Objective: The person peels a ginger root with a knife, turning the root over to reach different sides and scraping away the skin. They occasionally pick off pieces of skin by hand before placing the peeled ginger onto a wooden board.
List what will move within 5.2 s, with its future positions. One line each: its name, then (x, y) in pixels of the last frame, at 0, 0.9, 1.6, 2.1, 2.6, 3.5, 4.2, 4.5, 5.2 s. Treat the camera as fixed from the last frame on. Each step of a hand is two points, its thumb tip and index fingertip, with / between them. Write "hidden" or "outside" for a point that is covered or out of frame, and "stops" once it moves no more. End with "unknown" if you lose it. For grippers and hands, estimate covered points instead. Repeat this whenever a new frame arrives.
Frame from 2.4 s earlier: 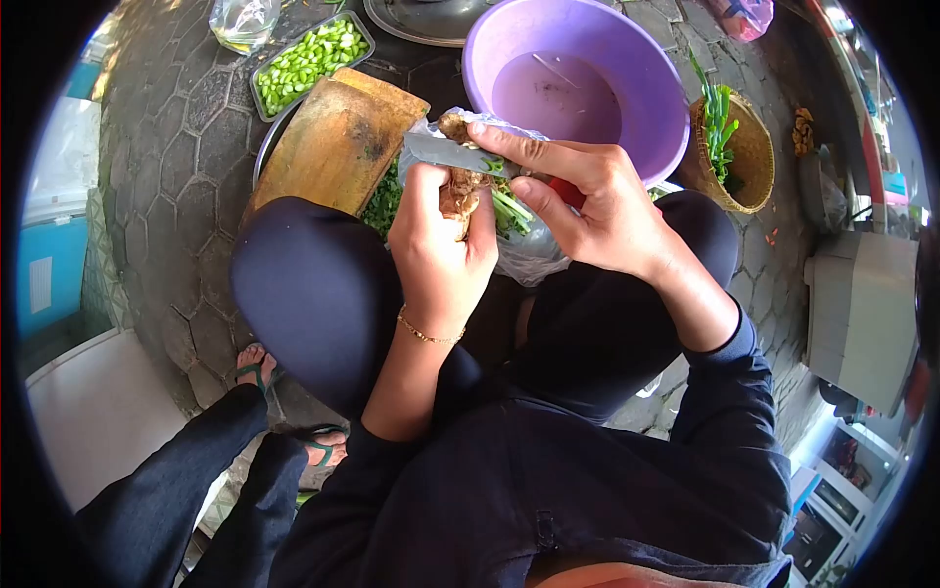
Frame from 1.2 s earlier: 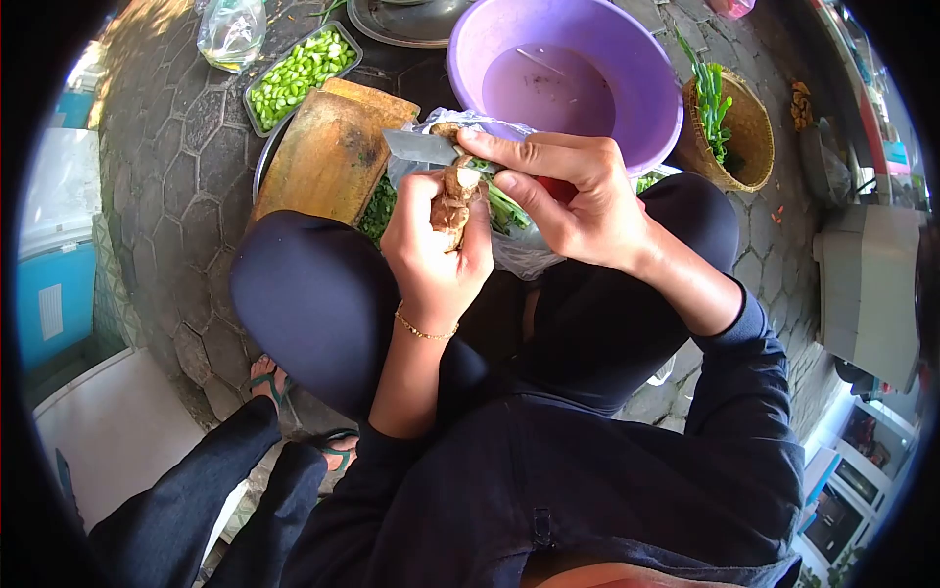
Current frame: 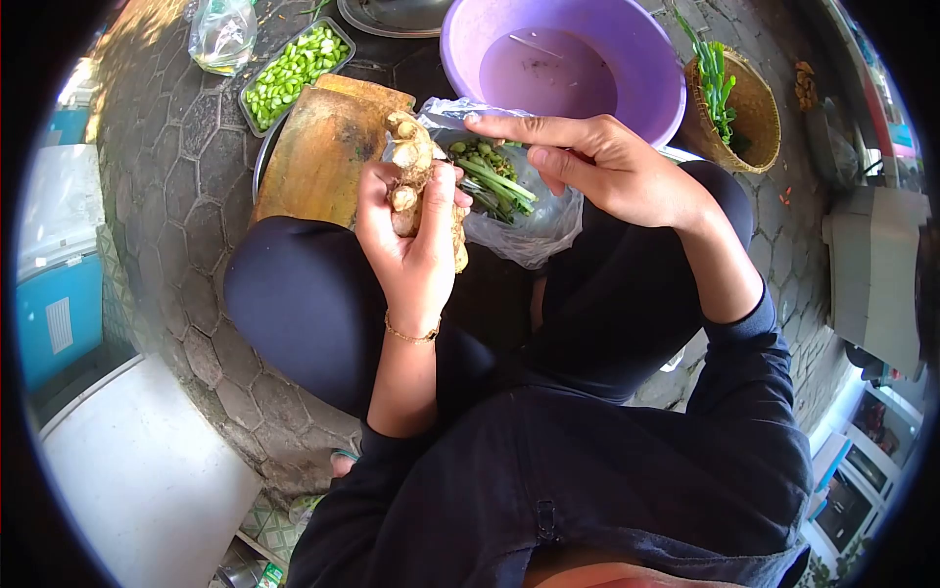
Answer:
large knobby ginger root: (413, 184) (448, 190) (446, 193) (448, 194) (449, 201) (457, 193) (462, 194) (471, 199) (482, 200)
red-handled knife: (507, 143) (503, 167) (492, 171) (494, 170) (487, 171) (510, 161) (508, 170) (531, 177) (537, 177)
left hand: (444, 164)/(428, 165) (477, 180)/(451, 157) (479, 184)/(458, 165) (484, 184)/(458, 155) (484, 187)/(459, 161) (494, 196)/(472, 154) (492, 198)/(471, 151) (499, 207)/(485, 170) (507, 210)/(495, 172)
right hand: (531, 151)/(483, 108) (520, 179)/(466, 123) (512, 182)/(463, 126) (513, 186)/(462, 128) (504, 181)/(460, 130) (522, 180)/(474, 105) (527, 179)/(480, 107) (543, 191)/(491, 111) (549, 191)/(496, 126)

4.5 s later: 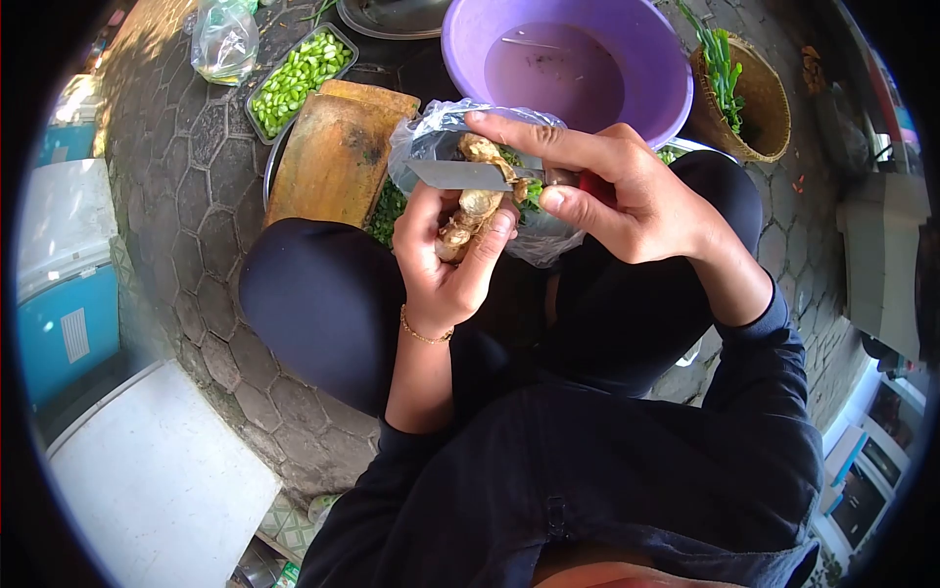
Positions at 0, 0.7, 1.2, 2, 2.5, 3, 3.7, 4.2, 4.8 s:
large knobby ginger root: (473, 203) (485, 203) (484, 199) (494, 223) (458, 233) (441, 220) (481, 224) (480, 230) (483, 233)
red-handled knife: (529, 179) (536, 179) (525, 172) (538, 184) (535, 162) (536, 164) (513, 193) (498, 186) (509, 196)
left hand: (501, 210)/(486, 173) (510, 212)/(496, 174) (510, 209)/(497, 168) (515, 231)/(497, 217) (436, 216)/(451, 175) (389, 171)/(421, 160) (456, 197)/(448, 152) (449, 200)/(443, 144) (466, 216)/(454, 150)
right hand: (543, 192)/(484, 114) (550, 192)/(492, 129) (544, 185)/(489, 127) (556, 197)/(512, 185) (550, 176)/(506, 124) (544, 180)/(508, 127) (517, 204)/(476, 116) (513, 195)/(462, 130) (514, 205)/(469, 128)

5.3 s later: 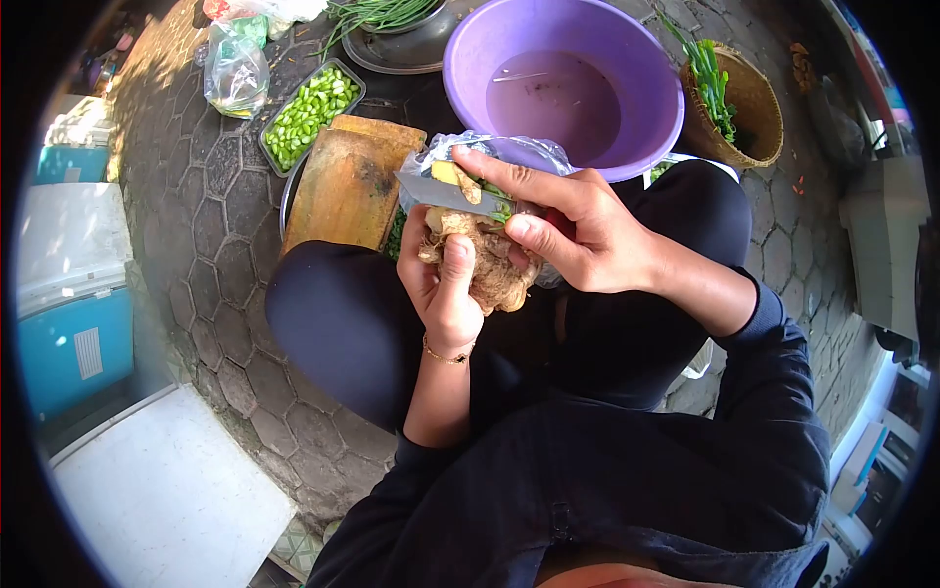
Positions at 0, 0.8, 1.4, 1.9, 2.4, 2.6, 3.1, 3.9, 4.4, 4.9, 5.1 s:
large knobby ginger root: (482, 250) (484, 263) (460, 277) (429, 262) (463, 270) (451, 285) (476, 293) (473, 315) (478, 304) (469, 244) (464, 240)
red-handled knife: (507, 210) (510, 206) (521, 195) (518, 195) (544, 221) (548, 225) (509, 221) (516, 250) (541, 229) (548, 213) (546, 219)
left hand: (454, 230)/(437, 173) (447, 258)/(486, 203) (371, 247)/(443, 221) (341, 228)/(381, 194) (398, 216)/(454, 205) (385, 216)/(442, 219) (389, 230)/(471, 233) (391, 262)/(476, 278) (404, 238)/(487, 242) (393, 207)/(449, 191) (395, 208)/(441, 181)
right hand: (511, 220)/(468, 146) (520, 222)/(469, 165) (524, 193)/(480, 152) (524, 199)/(486, 159) (522, 192)/(473, 139) (527, 199)/(489, 160) (513, 231)/(465, 169) (528, 258)/(465, 206) (536, 204)/(477, 176) (534, 182)/(493, 160) (528, 187)/(489, 166)

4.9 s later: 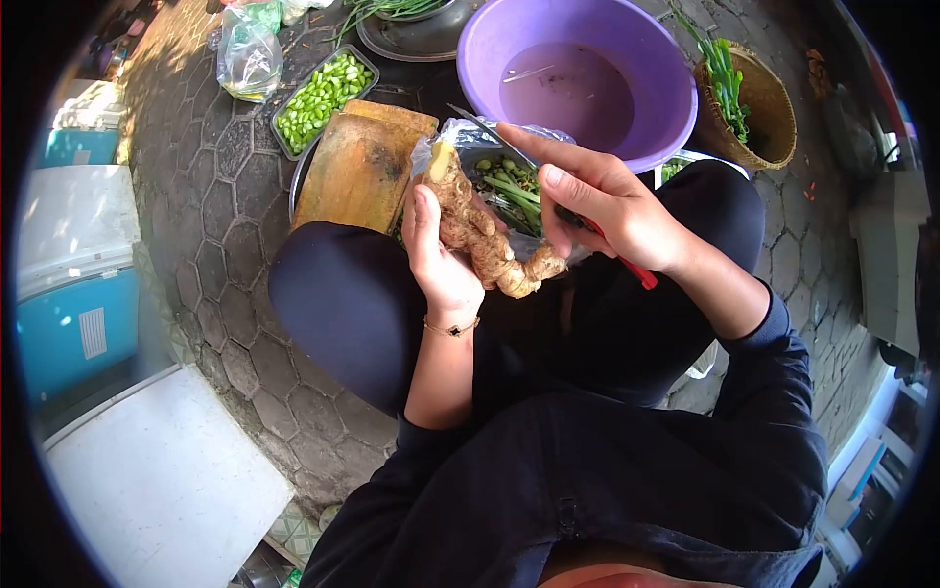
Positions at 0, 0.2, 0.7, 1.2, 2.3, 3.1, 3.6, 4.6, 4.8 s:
large knobby ginger root: (476, 228) (472, 223) (509, 218) (514, 179) (437, 198) (421, 206) (478, 170) (520, 186) (511, 188)
red-handled knife: (555, 198) (554, 204) (556, 177) (579, 150) (535, 169) (544, 164) (612, 101) (570, 174) (552, 177)
left hand: (401, 188)/(458, 174) (404, 189)/(450, 165) (477, 195)/(483, 176) (449, 182)/(498, 173) (374, 186)/(403, 167) (360, 213)/(345, 198) (396, 203)/(300, 198) (535, 210)/(506, 197) (522, 200)/(491, 186)
right hand: (542, 166)/(503, 145) (536, 171)/(498, 150) (506, 216)/(500, 177) (538, 196)/(559, 182) (532, 185)/(505, 124) (483, 202)/(483, 174) (540, 147)/(537, 114) (580, 174)/(541, 91) (557, 179)/(530, 105)

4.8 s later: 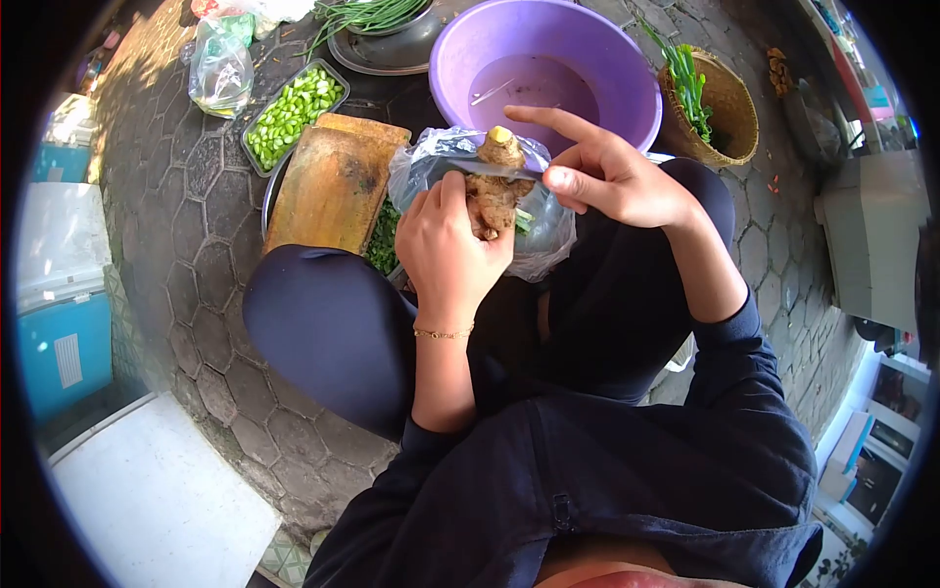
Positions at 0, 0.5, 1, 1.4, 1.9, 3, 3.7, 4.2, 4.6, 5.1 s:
large knobby ginger root: (493, 191) (479, 186) (479, 181) (483, 180) (481, 179) (483, 192) (182, 293) (315, 217) stops
red-handled knife: (538, 176) (502, 185) (492, 180) (487, 174) (474, 177) (485, 161) (545, 148) (546, 144) (523, 185) (541, 167)
small ginger piece: hidden hidden hidden hidden hidden (500, 161) (525, 89) (528, 93) (492, 142) (469, 158)
left hand: (504, 203)/(474, 189) (476, 196)/(449, 174) (466, 190)/(450, 169) (465, 192)/(457, 180) (462, 190)/(456, 184) (469, 198)/(458, 189) (208, 240)/(168, 269) (314, 219)/(302, 220) (327, 164)/(287, 140) (465, 164)/(467, 135)
right hand: (544, 177)/(513, 110) (499, 183)/(483, 117) (499, 178)/(488, 119) (497, 177)/(500, 131) (492, 175)/(504, 133) (501, 172)/(506, 141) (524, 99)/(503, 90) (528, 105)/(509, 100) (502, 154)/(474, 155) (507, 195)/(489, 153)

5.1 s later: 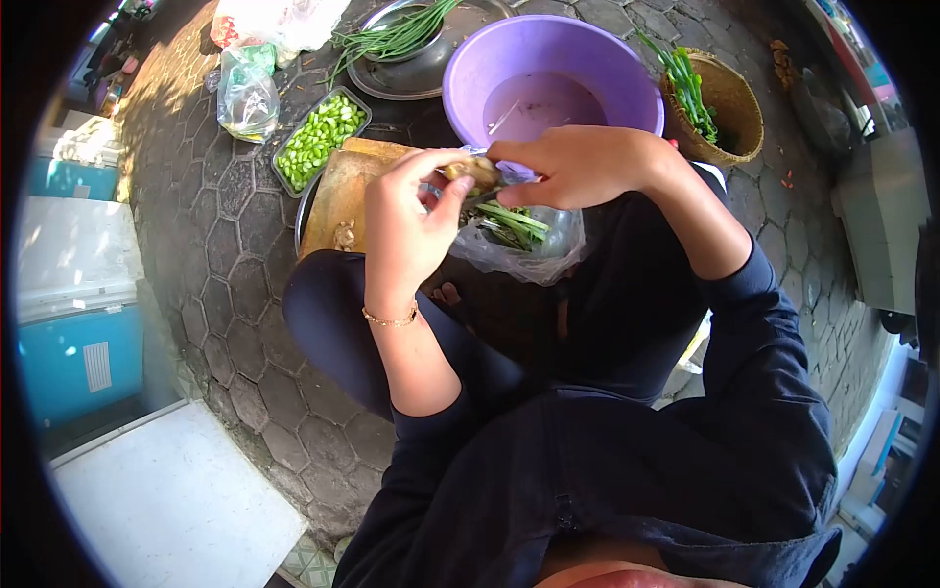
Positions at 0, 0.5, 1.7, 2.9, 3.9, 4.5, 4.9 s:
red-handled knife: (536, 176) (520, 105) (489, 134) (474, 146) (476, 135) (480, 127) (527, 171)
small ginger piece: (473, 172) (423, 138) (434, 122) (427, 125) (443, 141) (449, 140) (420, 140)
left hand: (469, 178)/(469, 152) (431, 149)/(409, 134) (437, 142)/(428, 118) (434, 144)/(426, 129) (441, 154)/(428, 122) (448, 159)/(438, 125) (402, 157)/(413, 127)
right hand: (506, 202)/(492, 168) (483, 107)/(467, 105) (487, 144)/(461, 80) (489, 151)/(443, 105) (484, 140)/(447, 97) (483, 134)/(455, 99) (512, 153)/(470, 108)

